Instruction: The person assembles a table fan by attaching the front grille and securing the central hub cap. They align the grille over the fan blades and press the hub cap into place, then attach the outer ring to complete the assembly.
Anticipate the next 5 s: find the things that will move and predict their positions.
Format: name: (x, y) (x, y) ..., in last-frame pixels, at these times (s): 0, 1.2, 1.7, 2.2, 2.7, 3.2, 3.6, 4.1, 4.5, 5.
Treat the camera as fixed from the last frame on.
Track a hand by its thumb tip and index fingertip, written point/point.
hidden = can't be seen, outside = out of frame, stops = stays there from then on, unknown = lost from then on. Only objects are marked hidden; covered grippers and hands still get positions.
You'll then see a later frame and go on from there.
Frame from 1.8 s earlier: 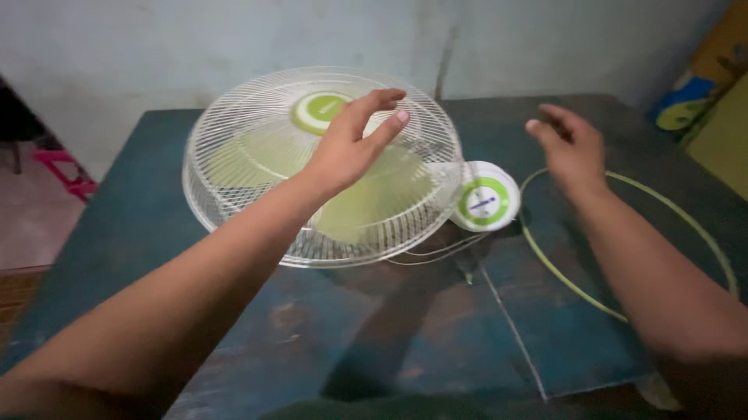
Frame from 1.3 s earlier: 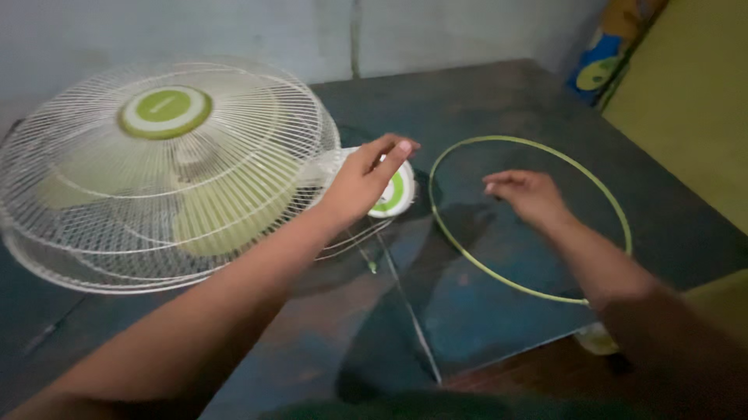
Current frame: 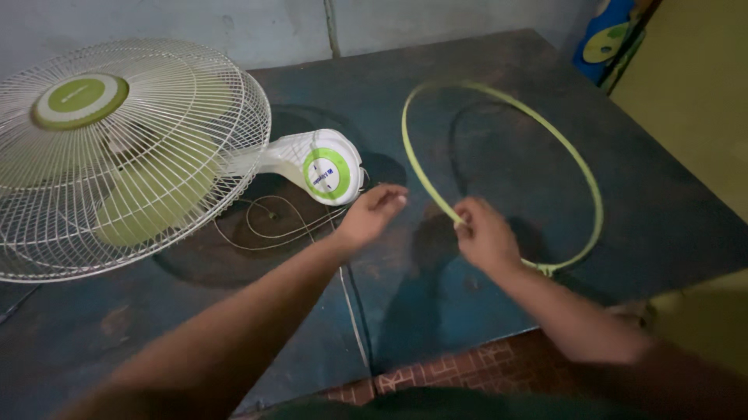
green plastic rim ring: (503, 177) (357, 50) (249, 13) (34, 11) outside outside (58, 136) (96, 168) (111, 171) (119, 176)
left hand: (405, 198)/(408, 192) (282, 2)/outside outside outside outside outside outside outside outside outside/(14, 214)
right hand: (457, 223)/(458, 213) (511, 113)/(506, 112) (427, 68)/(420, 66) (215, 48)/(243, 44) (129, 62)/(183, 26) (213, 117)/(223, 123) (266, 144)/(269, 149) (281, 177)/(288, 152) (289, 187)/(306, 158) (292, 194)/(311, 164)

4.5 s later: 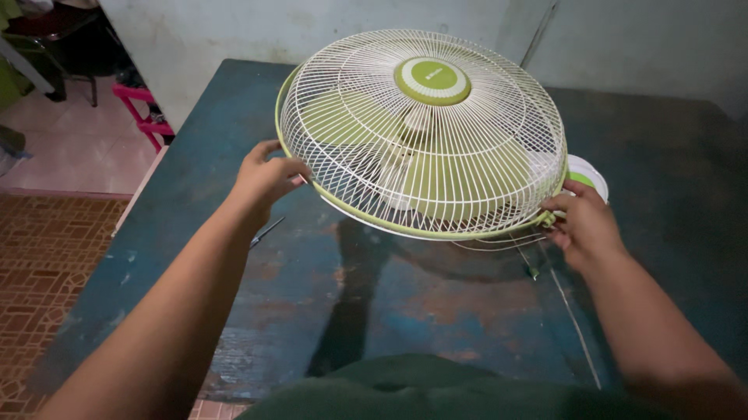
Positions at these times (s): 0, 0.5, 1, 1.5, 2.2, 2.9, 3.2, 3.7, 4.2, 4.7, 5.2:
green plastic rim ring: (421, 147) (425, 153) (425, 149) (424, 151) (420, 152) (408, 162) (410, 166) (410, 167) (409, 171) stops
white wire front grille with green hub cap: (424, 131) (428, 135) (426, 132) (426, 134) (423, 135) (411, 144) (413, 149) (412, 149) (410, 153) stops
left hand: (303, 171)/(288, 148) (301, 171)/(300, 158) (292, 158)/(296, 158) (288, 153)/(292, 153) (280, 134)/(285, 139) (265, 103)/(266, 117) (271, 94)/(273, 108) (270, 96)/(276, 107) (270, 83)/(287, 94) (273, 76)/(278, 91) (281, 72)/(296, 83)
right hand: (547, 202)/(554, 179) (549, 209)/(562, 185) (558, 196)/(559, 187) (565, 184)/(561, 179) (567, 155)/(557, 152) (538, 123)/(527, 125) (531, 118)/(518, 122) (527, 111)/(516, 117) (515, 104)/(510, 113) (507, 98)/(508, 100) (499, 83)/(491, 90)

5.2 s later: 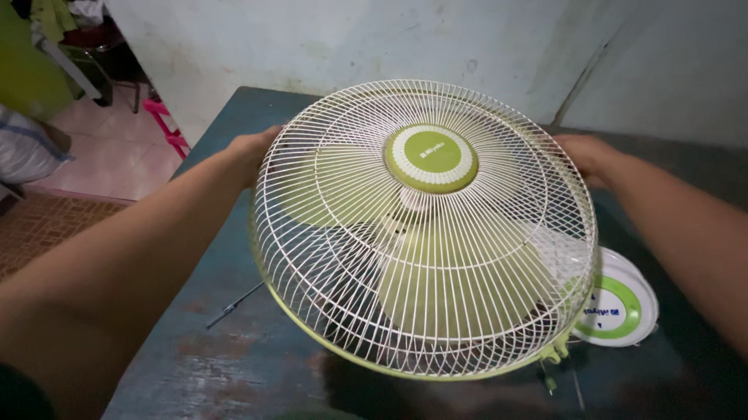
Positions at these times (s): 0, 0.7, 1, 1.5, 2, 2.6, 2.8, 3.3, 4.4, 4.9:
green plastic rim ring: (424, 240) (426, 242) (427, 248) (421, 242) (425, 241) (422, 244) (420, 245) (429, 241) (414, 247) (410, 247)
white wire front grille with green hub cap: (427, 223) (428, 225) (432, 232) (428, 228) (431, 229) (431, 231) (430, 231) (436, 228) (413, 225) (409, 224)
left hand: (295, 131)/(312, 142) (300, 122)/(316, 135) (310, 116)/(320, 129) (308, 115)/(315, 119) (313, 109)/(314, 115) (311, 107)/(317, 119) (314, 109)/(319, 112) (318, 108)/(324, 115) (455, 150)/(440, 104) (445, 146)/(432, 105)
right hand: (541, 147)/(532, 152) (524, 135)/(517, 148) (520, 131)/(513, 138) (510, 130)/(507, 138) (511, 119)/(510, 123) (495, 113)/(488, 120) (487, 113)/(486, 117) (500, 106)/(487, 116) (462, 110)/(458, 116) (454, 111)/(451, 114)

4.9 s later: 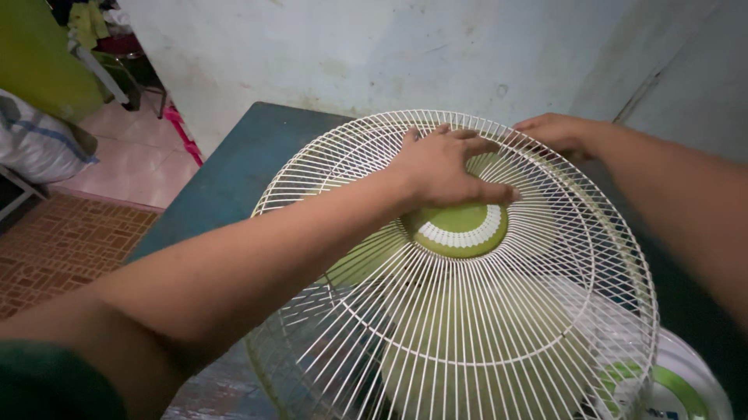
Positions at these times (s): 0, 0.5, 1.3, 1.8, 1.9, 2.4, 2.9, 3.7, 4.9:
green plastic rim ring: (450, 292) (455, 291) (456, 290) (460, 291) (462, 291) (453, 290) (457, 293) (459, 296) (475, 285)
white wire front grille with green hub cap: (455, 274) (458, 274) (459, 272) (462, 274) (466, 272) (461, 271) (466, 273) (471, 278) (480, 263)
left hand: (513, 204)/(494, 147) (512, 202)/(492, 145) (516, 200)/(497, 147) (524, 202)/(504, 147) (527, 202)/(504, 149) (536, 203)/(513, 151) (545, 207)/(521, 156) (553, 199)/(527, 156) (339, 153)/(316, 181)
right hand: (509, 143)/(505, 144) (498, 136)/(494, 143) (514, 137)/(506, 144) (531, 146)/(519, 156) (533, 144)/(518, 155) (581, 182)/(565, 184) (605, 209)/(590, 213) (637, 228)/(615, 227) (640, 215)/(626, 214)

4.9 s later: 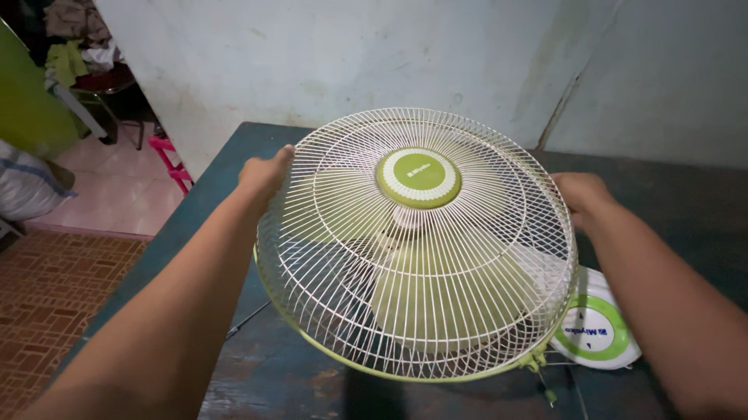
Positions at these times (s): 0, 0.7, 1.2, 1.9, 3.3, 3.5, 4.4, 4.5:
green plastic rim ring: (416, 253) (419, 247) (414, 249) (416, 246) (421, 235) stops
white wire front grille with green hub cap: (418, 234) (422, 229) (418, 233) (417, 231) (422, 219) stops
left hand: (291, 149)/(274, 176) (285, 162)/(274, 166) (284, 167)/(286, 180) (261, 198)/(266, 208) (281, 255)/(290, 262) (282, 256)/(290, 268) (302, 272)/(307, 281) (304, 275)/(306, 282)
right hand: (540, 184)/(531, 185) (540, 182)/(534, 189) (539, 182)/(533, 191) (557, 215)/(543, 217) (561, 275)/(547, 265) (563, 281)/(548, 268) (556, 309)/(550, 295) (557, 309)/(547, 293)

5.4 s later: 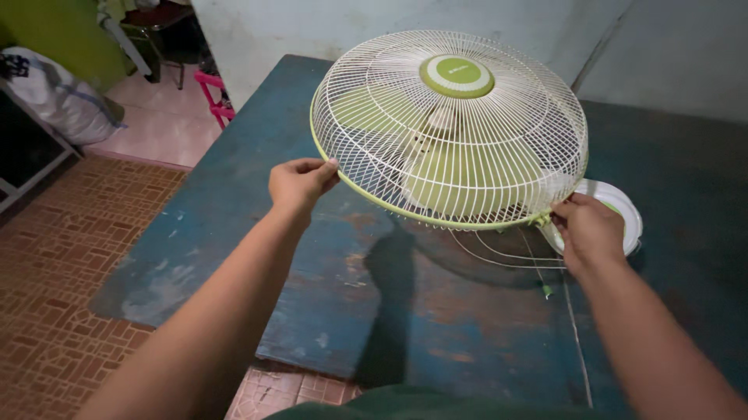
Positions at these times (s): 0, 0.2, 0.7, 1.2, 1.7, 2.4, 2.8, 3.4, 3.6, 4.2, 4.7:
green plastic rim ring: (449, 138) (448, 138) (455, 143) (450, 140) (452, 140) (452, 149) (458, 150) (457, 160) (453, 161) (453, 163) (457, 148)
white wire front grille with green hub cap: (451, 124) (451, 124) (458, 129) (452, 126) (453, 126) (457, 135) (464, 137) (463, 147) (459, 148) (458, 150) (463, 134)
left hand: (334, 160)/(333, 165) (329, 160)/(331, 166) (329, 161)/(330, 168) (315, 147)/(317, 153) (312, 148)/(311, 155) (329, 107)/(331, 114) (337, 111)/(341, 113) (367, 80)/(363, 91) (360, 81)/(361, 90) (357, 85)/(364, 85) (357, 66)/(355, 55)
right hand: (558, 203)/(558, 191) (565, 200)/(563, 189) (583, 193)/(581, 188) (573, 185)/(564, 176) (581, 167)/(572, 159) (595, 181)/(584, 178) (605, 174)/(596, 182) (605, 177)/(593, 188) (599, 174)/(585, 183) (598, 180)/(592, 192) (625, 209)/(622, 205)

